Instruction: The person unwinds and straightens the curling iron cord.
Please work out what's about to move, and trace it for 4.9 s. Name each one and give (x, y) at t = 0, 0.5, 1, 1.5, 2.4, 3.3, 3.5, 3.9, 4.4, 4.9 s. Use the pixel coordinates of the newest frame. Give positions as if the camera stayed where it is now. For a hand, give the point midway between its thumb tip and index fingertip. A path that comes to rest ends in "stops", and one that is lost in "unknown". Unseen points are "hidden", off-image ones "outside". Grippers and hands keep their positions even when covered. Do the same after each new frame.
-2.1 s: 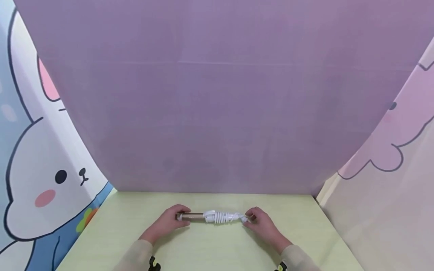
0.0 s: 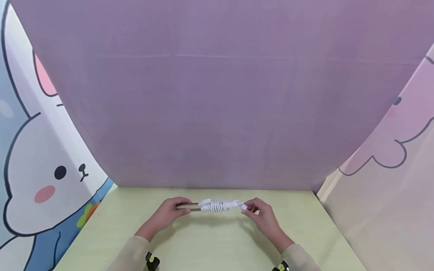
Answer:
right hand: (242, 210) (239, 210) (237, 213) (236, 215) (235, 218) (239, 215) (239, 215) (240, 216) (237, 210) (234, 214)

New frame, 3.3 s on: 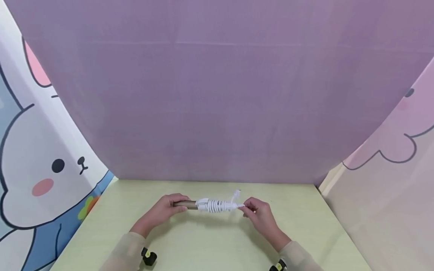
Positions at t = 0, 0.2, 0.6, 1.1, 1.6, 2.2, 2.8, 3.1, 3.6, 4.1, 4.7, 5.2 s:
white and gold curling iron with cord: (205, 205) (207, 205) (208, 205) (207, 205) (206, 205) (202, 198) (203, 205) (203, 199) (202, 198) (204, 204) (203, 202) (200, 197)
left hand: (188, 206) (189, 205) (190, 205) (189, 205) (188, 205) (183, 200) (184, 204) (184, 200) (182, 199) (185, 203) (183, 202) (181, 199)
right hand: (241, 210) (241, 209) (242, 210) (239, 205) (236, 209) (239, 211) (243, 196) (243, 207) (243, 214) (246, 201) (246, 200) (244, 215)

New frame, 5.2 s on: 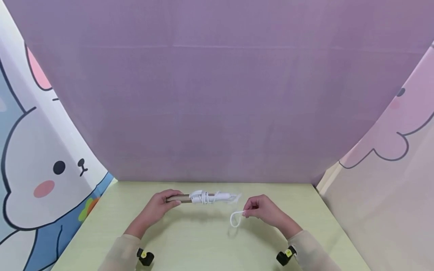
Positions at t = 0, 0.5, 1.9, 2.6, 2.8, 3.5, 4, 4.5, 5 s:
white and gold curling iron with cord: (200, 197) (200, 199) (200, 201) (199, 199) (198, 198) (202, 207) (200, 200) (200, 200) (202, 206)
right hand: (243, 214) (246, 215) (237, 200) (237, 210) (235, 217) (240, 197) (239, 213) (237, 214) (240, 195)

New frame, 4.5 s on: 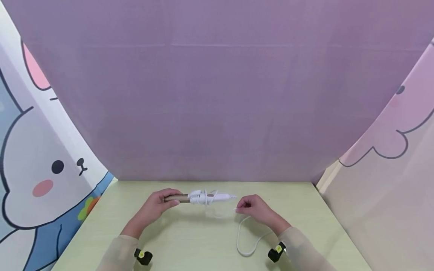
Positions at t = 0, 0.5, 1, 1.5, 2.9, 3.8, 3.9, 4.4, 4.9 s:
right hand: (236, 212) (239, 192) (243, 189) (241, 209) (227, 209) (222, 203) (224, 202) (230, 190) (231, 194)

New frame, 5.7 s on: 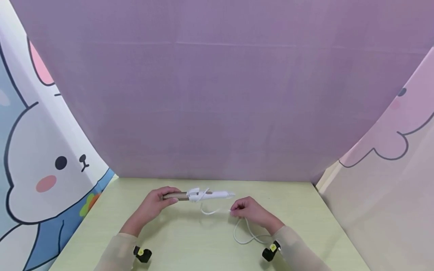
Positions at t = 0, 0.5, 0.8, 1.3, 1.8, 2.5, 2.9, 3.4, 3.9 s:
white and gold curling iron with cord: (197, 196) (200, 201) (201, 205) (200, 203) (196, 194) (182, 199) (180, 202) (178, 204) (177, 206)
left hand: (178, 197) (180, 201) (182, 204) (181, 203) (177, 196) (162, 201) (160, 205) stops
right hand: (229, 214) (232, 197) (235, 192) (238, 188) (243, 200) (252, 202) (256, 202) (259, 201) (263, 203)

